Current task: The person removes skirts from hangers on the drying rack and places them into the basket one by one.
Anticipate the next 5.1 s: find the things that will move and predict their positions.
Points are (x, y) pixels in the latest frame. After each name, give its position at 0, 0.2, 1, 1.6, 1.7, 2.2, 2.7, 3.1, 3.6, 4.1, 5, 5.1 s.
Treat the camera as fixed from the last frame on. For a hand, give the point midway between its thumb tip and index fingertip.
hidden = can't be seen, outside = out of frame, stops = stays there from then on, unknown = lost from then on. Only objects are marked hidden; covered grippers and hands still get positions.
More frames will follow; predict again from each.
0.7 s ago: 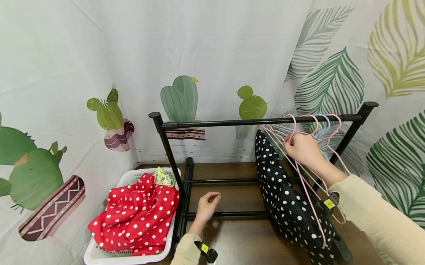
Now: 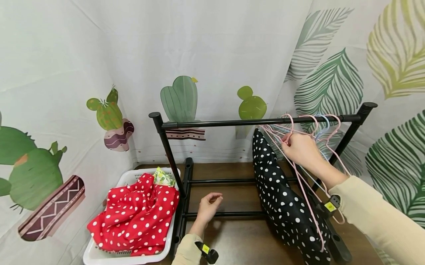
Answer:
black polka-dot skirt: (284, 202) (283, 203) (280, 201) (274, 199) (273, 198) (267, 194) (263, 192) (259, 190) (254, 189) (251, 187) stops
pink wire hanger: (290, 165) (289, 164) (286, 163) (281, 161) (280, 161) (273, 159) (269, 158) (265, 156) (259, 156) (255, 155) stops
left hand: (224, 197) (224, 197) (224, 196) (225, 194) (225, 194) (223, 192) (220, 191) (219, 190) (223, 190) (228, 188) (230, 192) (231, 192)
right hand: (286, 143) (286, 143) (282, 141) (274, 139) (273, 139) (265, 136) (260, 135) (255, 136) (249, 135) (245, 135) stops

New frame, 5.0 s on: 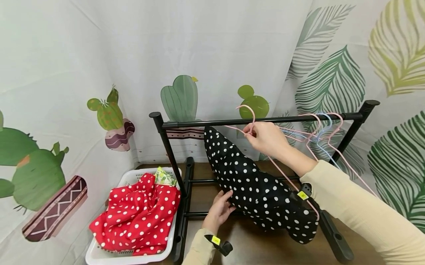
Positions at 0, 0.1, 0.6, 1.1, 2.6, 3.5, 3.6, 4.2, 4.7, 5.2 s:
black polka-dot skirt: (250, 188) (250, 188) (249, 189) (249, 191) (242, 190) (236, 189) (236, 188) (234, 184) stops
pink wire hanger: (257, 153) (257, 153) (258, 153) (260, 154) (261, 156) (262, 156) (262, 156) (267, 154) stops
left hand: (232, 191) (232, 192) (232, 193) (225, 194) (210, 187) (199, 186) (198, 187) (189, 185) (180, 185) (176, 184)
right hand: (246, 133) (246, 133) (248, 134) (250, 135) (254, 138) (257, 135) (257, 135) (261, 135) stops

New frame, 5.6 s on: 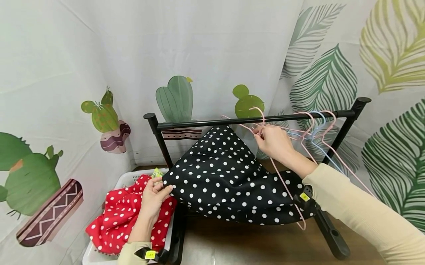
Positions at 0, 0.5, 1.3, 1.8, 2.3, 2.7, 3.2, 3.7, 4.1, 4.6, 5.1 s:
black polka-dot skirt: (228, 182) (229, 182) (228, 184) (227, 183) (227, 181) (225, 178) (223, 177) (222, 176) (219, 176) (201, 183) (192, 186)
pink wire hanger: (262, 154) (263, 154) (261, 155) (261, 155) (261, 155) (262, 155) (264, 156) (266, 157) (269, 157) (271, 157) (276, 158)
left hand: (168, 183) (175, 183) (174, 181) (174, 175) (174, 171) (171, 167) (165, 165) (159, 163) (153, 159) (151, 156) (151, 150)
right hand: (256, 134) (257, 134) (255, 135) (255, 136) (255, 136) (256, 136) (257, 138) (258, 137) (261, 138) (262, 138) (266, 136)

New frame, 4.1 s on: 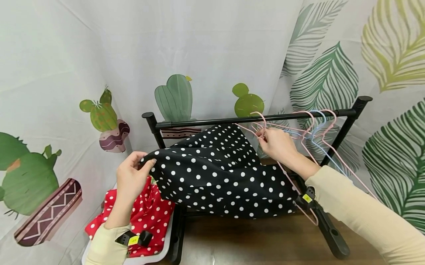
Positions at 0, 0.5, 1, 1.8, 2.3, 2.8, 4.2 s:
black polka-dot skirt: (218, 175) (200, 182) (191, 185) (178, 184) (166, 186) (171, 192) (187, 181)
pink wire hanger: (269, 156) (271, 157) (276, 157) (284, 158) stops
left hand: (152, 159) (149, 155) (150, 150) (138, 148) (130, 149) (136, 154) (156, 153)
right hand: (261, 137) (262, 137) (266, 135) (280, 140) stops

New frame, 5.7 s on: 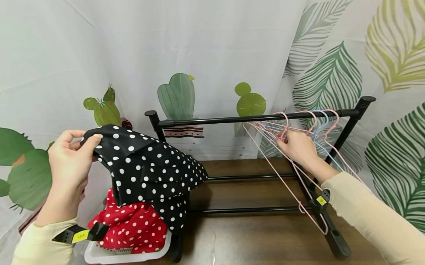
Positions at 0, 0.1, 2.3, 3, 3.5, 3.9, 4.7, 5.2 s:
black polka-dot skirt: (150, 171) (148, 170) hidden (121, 171) (135, 168) (133, 161) (142, 170) (142, 178)
right hand: (282, 140) (282, 140) (284, 146) (279, 150) (276, 152) (276, 152) (273, 154) (269, 156)

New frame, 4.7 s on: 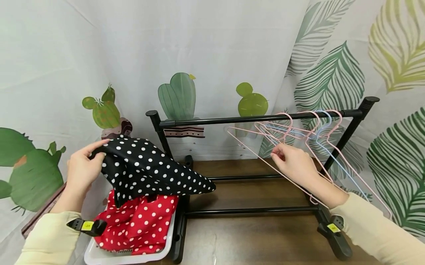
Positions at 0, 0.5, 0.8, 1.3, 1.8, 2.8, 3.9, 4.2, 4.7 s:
black polka-dot skirt: (143, 170) (143, 178) (144, 182) (144, 188) (143, 194) (141, 196) (136, 193) stops
left hand: (102, 145) (105, 172) (108, 186) (119, 205) (128, 219) (128, 223) (166, 185) (180, 183) (188, 184)
right hand: (275, 155) (271, 157) (269, 158) (266, 162) (266, 164) (264, 170) (266, 172) (265, 172) (260, 178)

